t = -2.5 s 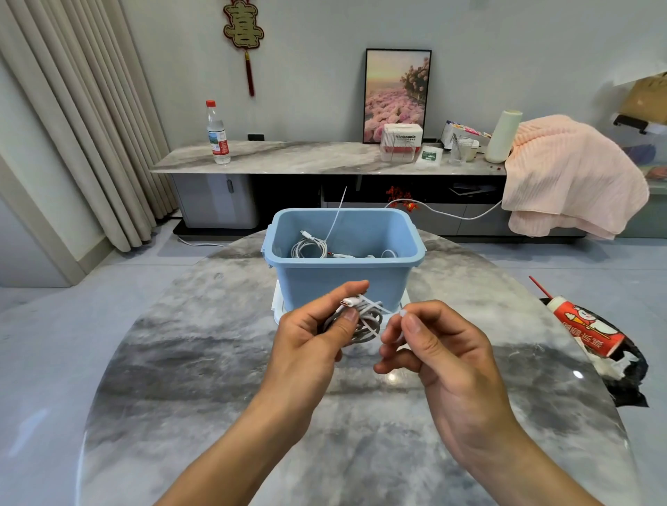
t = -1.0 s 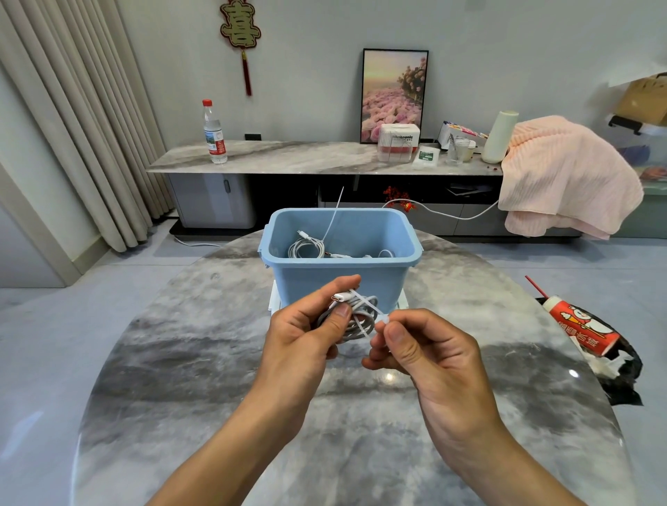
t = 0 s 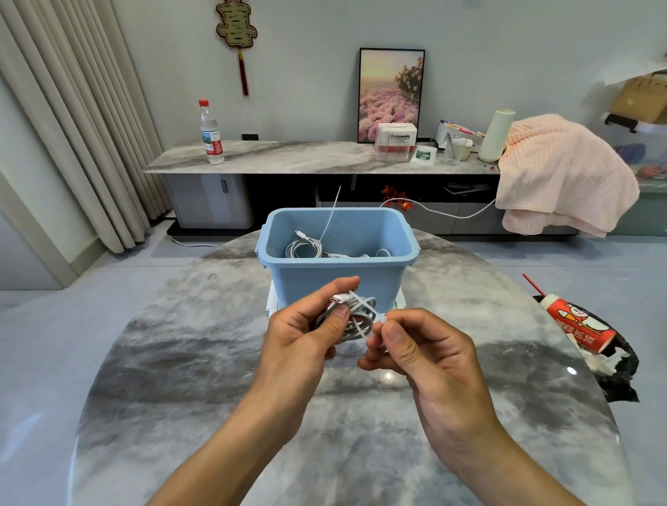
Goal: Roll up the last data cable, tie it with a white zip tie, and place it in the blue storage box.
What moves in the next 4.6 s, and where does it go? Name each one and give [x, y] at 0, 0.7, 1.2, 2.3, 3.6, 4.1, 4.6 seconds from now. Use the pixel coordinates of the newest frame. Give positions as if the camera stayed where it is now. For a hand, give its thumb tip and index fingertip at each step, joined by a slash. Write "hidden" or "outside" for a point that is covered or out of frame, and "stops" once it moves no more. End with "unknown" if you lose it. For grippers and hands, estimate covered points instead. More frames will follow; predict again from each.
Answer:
coiled white data cable: [348, 318] [350, 318] [354, 321] [375, 351] [393, 353] [383, 355] [389, 357]
white zip tie: [379, 316] [378, 317] [377, 317] [405, 308] [423, 306] [401, 314] [408, 316]
left hand: [346, 309]/[358, 283] [345, 310]/[359, 283] [349, 312]/[367, 285] [372, 335]/[391, 302] [389, 354]/[398, 354] [384, 346]/[384, 323] [385, 343]/[389, 327]
right hand: [388, 333]/[371, 332] [385, 333]/[368, 329] [374, 333]/[366, 337] [416, 303]/[415, 306] [450, 281]/[444, 290] [426, 295]/[425, 298] [426, 293]/[425, 297]

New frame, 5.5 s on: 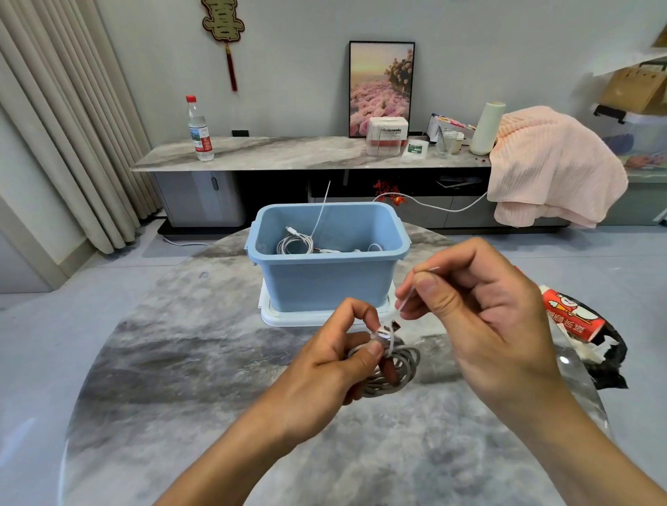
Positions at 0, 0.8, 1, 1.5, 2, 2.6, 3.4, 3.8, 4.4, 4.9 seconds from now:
coiled white data cable: [389, 366] [382, 344] [382, 344] [383, 349] [383, 350] [379, 352] [365, 349] [357, 341] [360, 340] [350, 336]
white zip tie: [397, 315] [349, 327] [345, 323] [339, 317] [367, 341] [361, 344] [368, 332] [360, 309] [377, 310] [371, 312]
left hand: [383, 339]/[375, 337] [364, 328]/[359, 323] [360, 328]/[355, 320] [358, 330]/[354, 317] [357, 319]/[355, 327] [357, 322]/[367, 328] [343, 310]/[368, 311] [340, 305]/[364, 317] [343, 301]/[364, 308] [341, 294]/[346, 303]
right hand: [420, 278]/[419, 282] [437, 269]/[415, 276] [390, 319]/[382, 315] [397, 324]/[388, 322] [393, 323]/[384, 319] [398, 319]/[381, 317] [379, 331]/[366, 308] [374, 328]/[356, 301] [374, 330]/[363, 304] [364, 326]/[353, 304]

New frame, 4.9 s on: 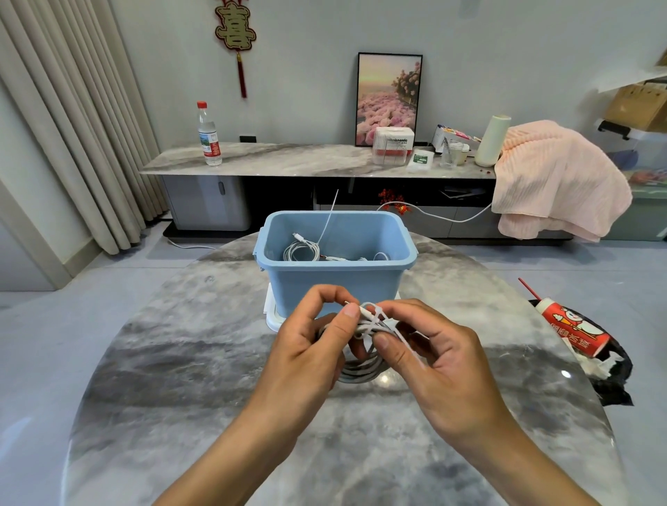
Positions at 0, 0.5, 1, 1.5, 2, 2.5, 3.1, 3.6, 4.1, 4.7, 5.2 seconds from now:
coiled white data cable: [362, 346] [361, 344] [359, 345] [363, 347] [366, 351] [361, 349] [363, 350] [365, 352] [374, 350] [374, 367] [356, 336]
white zip tie: [384, 322] [365, 322] [357, 335] [360, 341] [356, 349] [383, 347] [390, 348] [390, 321] [413, 303] [438, 282] [433, 286]
left hand: [354, 304]/[358, 313] [344, 301]/[343, 313] [347, 307]/[347, 317] [357, 308]/[353, 327] [352, 314]/[363, 315] [380, 325]/[375, 322] [376, 330]/[371, 328] [376, 330]/[369, 329] [378, 331]/[373, 329] [382, 342]/[373, 341] [375, 335]/[370, 327]
right hand: [375, 336]/[365, 314] [371, 334]/[368, 311] [365, 350]/[367, 303] [374, 352]/[372, 320] [376, 351]/[377, 326] [377, 343]/[378, 321] [379, 351]/[376, 310] [390, 322]/[387, 316] [412, 301]/[403, 294] [429, 285]/[425, 304] [424, 287]/[416, 291]

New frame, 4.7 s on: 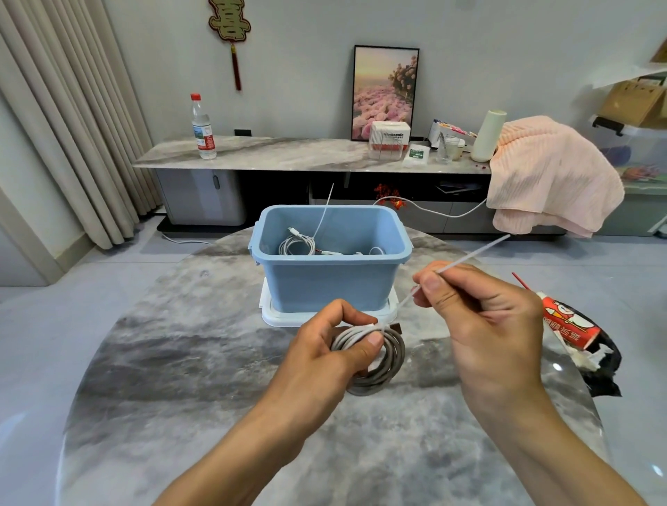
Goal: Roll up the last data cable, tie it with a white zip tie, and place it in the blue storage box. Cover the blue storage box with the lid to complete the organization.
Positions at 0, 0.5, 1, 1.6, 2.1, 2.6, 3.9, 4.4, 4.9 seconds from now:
coiled white data cable: [369, 358] [352, 328] [324, 221] hidden hidden hidden hidden hidden hidden
white zip tie: [432, 274] [428, 278] [356, 241] hidden hidden hidden hidden hidden hidden
blue storage box: [330, 258] [330, 258] [330, 258] [320, 241] [279, 211] [325, 311] [331, 330] stops
white lid with gray handle: [329, 314] [329, 314] [329, 314] [329, 314] [348, 309] [458, 277] [392, 253] [333, 291] [332, 295]
left hand: [377, 333]/[368, 333] [371, 326]/[365, 318] [329, 226]/[329, 217] [300, 260]/[298, 258] [262, 240]/[252, 240] [304, 339]/[293, 336] [274, 278]/[286, 273] [248, 285]/[244, 281] [254, 302]/[250, 315]
right hand: [424, 277]/[419, 296] [419, 280]/[411, 283] [361, 240]/[357, 246] [385, 278]/[373, 267] [383, 354]/[375, 332] [470, 317]/[484, 322] [412, 313]/[424, 306] [360, 333]/[364, 332] [399, 305]/[402, 319]

